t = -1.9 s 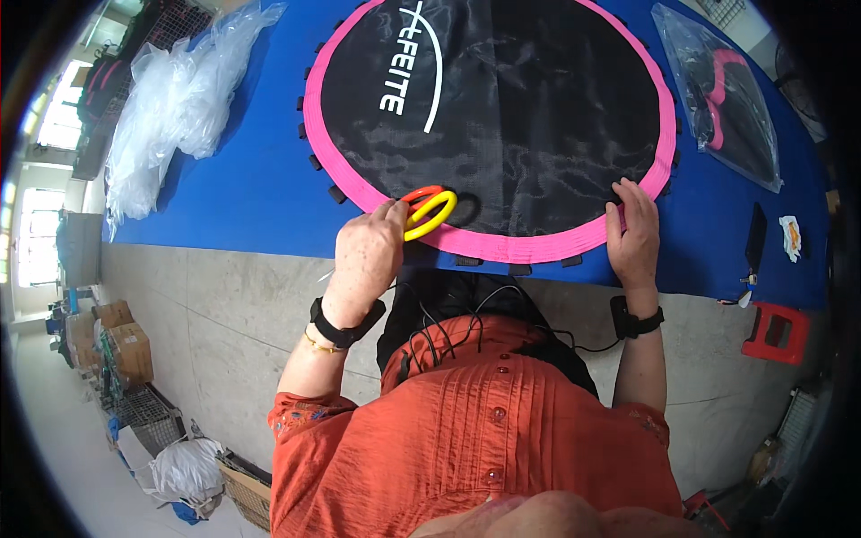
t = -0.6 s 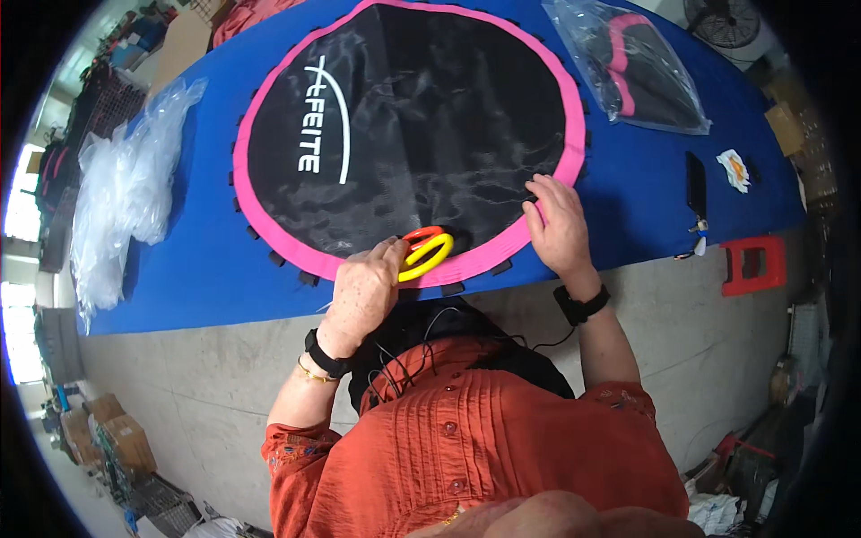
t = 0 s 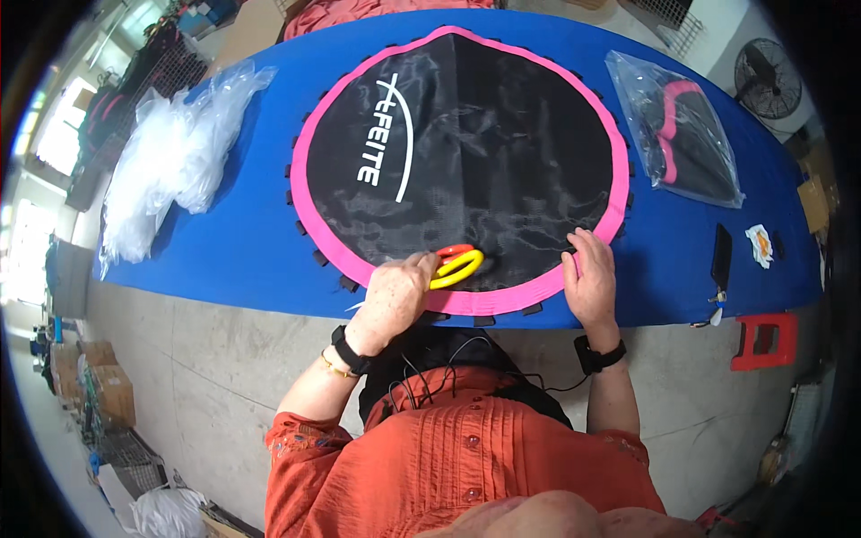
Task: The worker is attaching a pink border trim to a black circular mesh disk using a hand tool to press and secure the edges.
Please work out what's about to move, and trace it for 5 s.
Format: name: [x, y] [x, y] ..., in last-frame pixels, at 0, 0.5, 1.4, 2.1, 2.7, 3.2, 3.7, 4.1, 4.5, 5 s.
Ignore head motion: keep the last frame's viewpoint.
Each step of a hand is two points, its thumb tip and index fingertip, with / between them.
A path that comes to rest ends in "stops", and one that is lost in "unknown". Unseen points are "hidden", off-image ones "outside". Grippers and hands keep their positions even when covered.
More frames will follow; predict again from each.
scissors with yellow and red handles: [441, 272] [392, 255] [375, 257] [390, 269] [391, 272] [379, 238] [394, 230] [371, 226] [402, 272] [368, 251]
left hand: [421, 278]/[434, 258] [378, 267]/[385, 250] [362, 268]/[369, 251] [372, 281]/[385, 262] [371, 279]/[379, 264] [363, 252]/[369, 236] [375, 240]/[380, 226] [356, 235]/[360, 226] [379, 282]/[391, 264] [358, 265]/[361, 246]

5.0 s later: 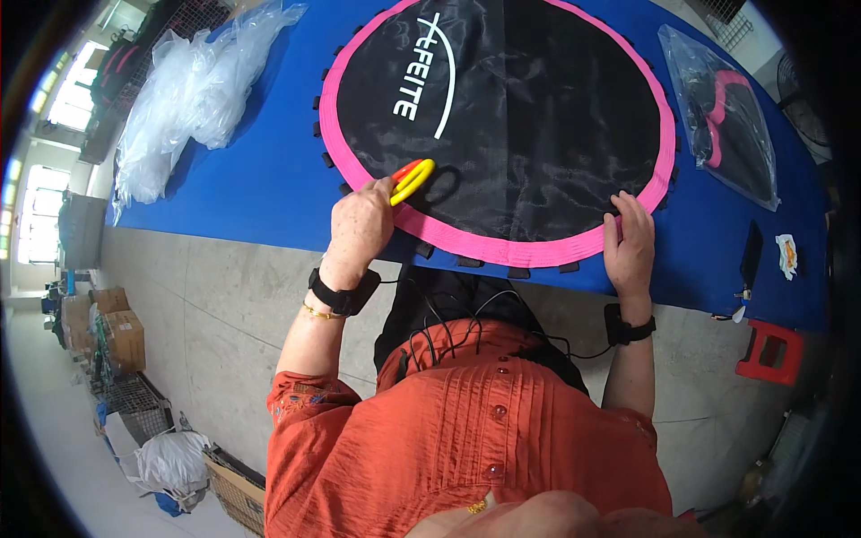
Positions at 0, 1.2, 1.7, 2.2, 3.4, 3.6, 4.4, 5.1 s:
scissors with yellow and red handles: [400, 188] [386, 204] [440, 229] [411, 230] [412, 186] [454, 202] [458, 211] [449, 206]
round black mesh mat with pink trim: [506, 110] [492, 103] [483, 110] stops
left hand: [388, 203]/[393, 183] [376, 213]/[381, 195] [419, 240]/[432, 217] [384, 236]/[396, 217] [390, 198]/[400, 180] [432, 209]/[444, 191] [434, 218]/[450, 199] [425, 210]/[444, 192]
right hand: [609, 217]/[616, 198] [578, 255]/[592, 225] [553, 242]/[558, 213] [552, 244]/[556, 215] [549, 244]/[555, 215] [549, 243]/[554, 215] [549, 247]/[554, 219] [607, 537]/[632, 422]

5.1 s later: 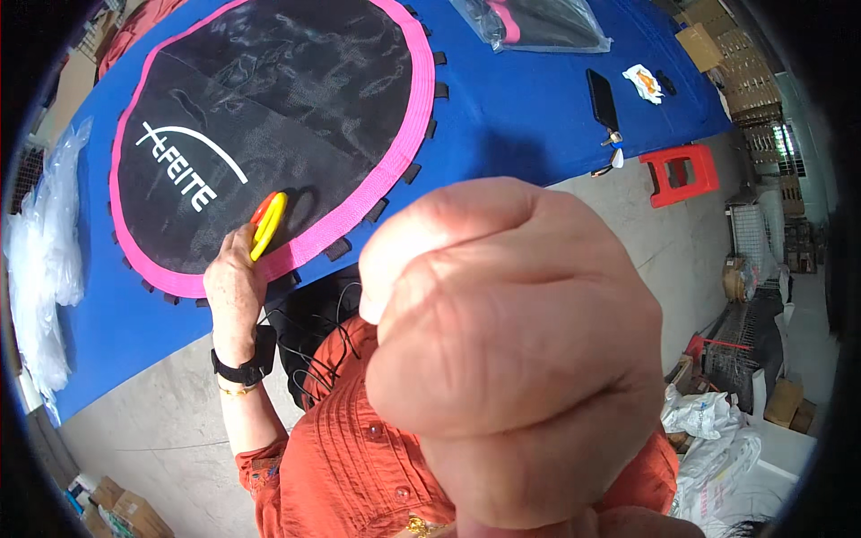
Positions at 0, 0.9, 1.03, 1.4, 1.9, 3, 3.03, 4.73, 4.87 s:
scissors with yellow and red handles: [261, 237] [255, 246] [273, 244] [282, 267] [260, 261] [255, 249] [257, 250] [194, 263] [197, 263]
left hand: [243, 255]/[250, 227] [244, 260]/[247, 234] [257, 263]/[260, 239] [264, 285]/[264, 257] [252, 278]/[246, 257] [244, 270]/[239, 246] [244, 270]/[239, 246] [189, 285]/[185, 275] [192, 284]/[188, 275]
right hand: outside/[448, 403] [401, 436]/[421, 379] [373, 347]/[412, 316] [379, 208]/[369, 186] stops

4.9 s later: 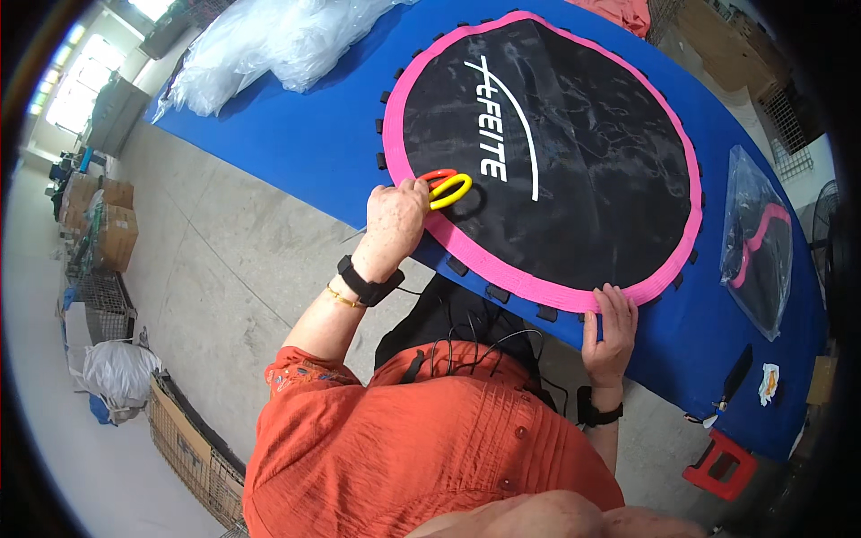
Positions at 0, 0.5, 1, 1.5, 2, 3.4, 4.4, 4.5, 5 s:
scissors with yellow and red handles: [436, 192] [435, 181] [435, 188] [427, 162] [451, 171] [536, 205] [596, 124] [599, 124] [593, 110]
left hand: [416, 199]/[419, 190] [417, 193]/[418, 183] [415, 196]/[415, 189] [410, 177]/[407, 171] [430, 180]/[430, 172] [550, 232]/[543, 205] [460, 225]/[447, 186] stops
right hand: [591, 312]/[599, 292] [592, 311]/[600, 291] [592, 312]/[599, 291] [592, 310]/[600, 289] [593, 311]/[602, 291] [545, 231]/[553, 221] [602, 136]/[608, 142] [603, 136]/[609, 141] [593, 120]/[598, 126]

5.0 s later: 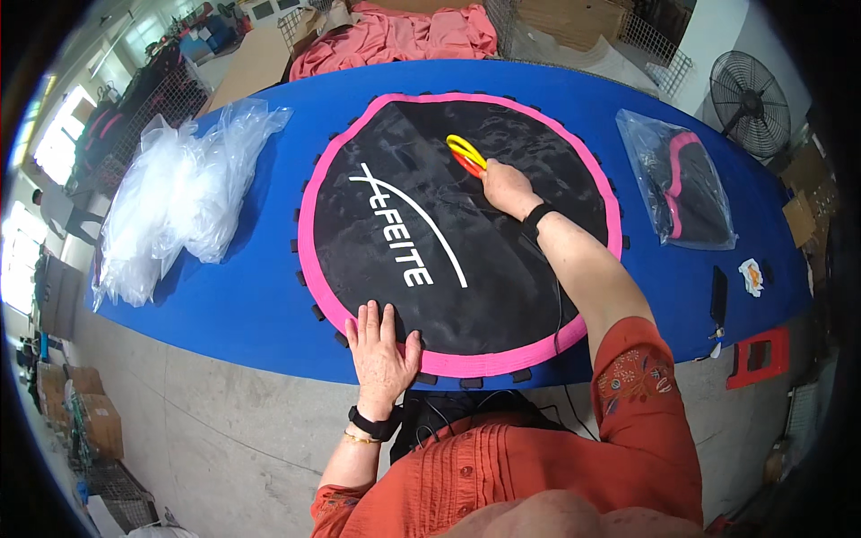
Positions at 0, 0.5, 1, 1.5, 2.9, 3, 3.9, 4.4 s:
scissors with yellow and red handles: [476, 164] [454, 174] [463, 187] [493, 202] [583, 190] [595, 190] stops
right hand: [480, 174]/[487, 175] [461, 182]/[468, 183] [473, 198]/[479, 197] [499, 212]/[507, 213] [585, 200]/[590, 200] [596, 201]/[601, 201] [598, 200]/[604, 202] [601, 205]/[606, 207]

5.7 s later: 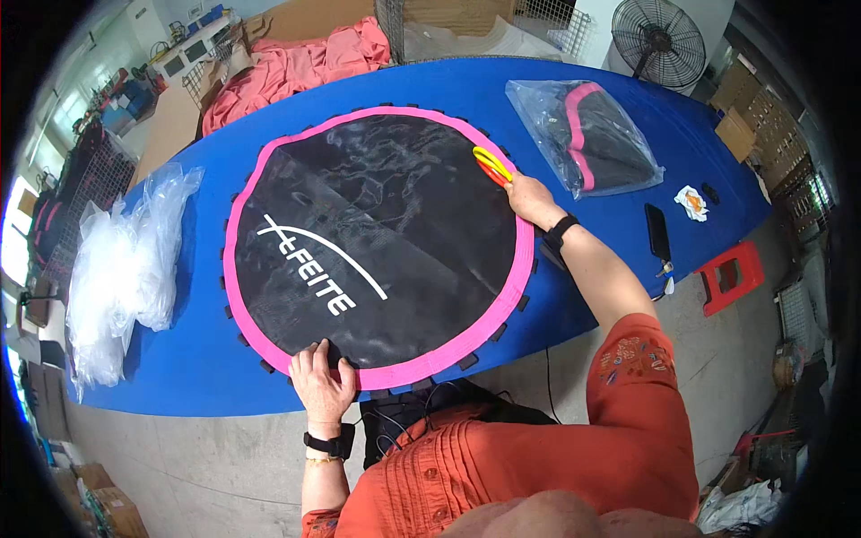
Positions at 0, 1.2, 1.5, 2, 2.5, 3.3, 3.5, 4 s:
scissors with yellow and red handles: [500, 174] [494, 299] [499, 281] [506, 288] [505, 290] [458, 336] [461, 335] [425, 344]
left hand: [341, 362]/[324, 342] [339, 359]/[324, 340] [338, 359]/[325, 339] [336, 359]/[323, 339] [338, 357]/[324, 339] [334, 360]/[321, 350] [332, 365]/[324, 359] [330, 369]/[327, 369]
right hand: [504, 186]/[511, 186] [500, 306]/[507, 298] [505, 293]/[513, 284] [511, 300]/[517, 286] [509, 308]/[517, 302] [469, 346]/[477, 338] [467, 347]/[474, 339] [435, 352]/[444, 345]

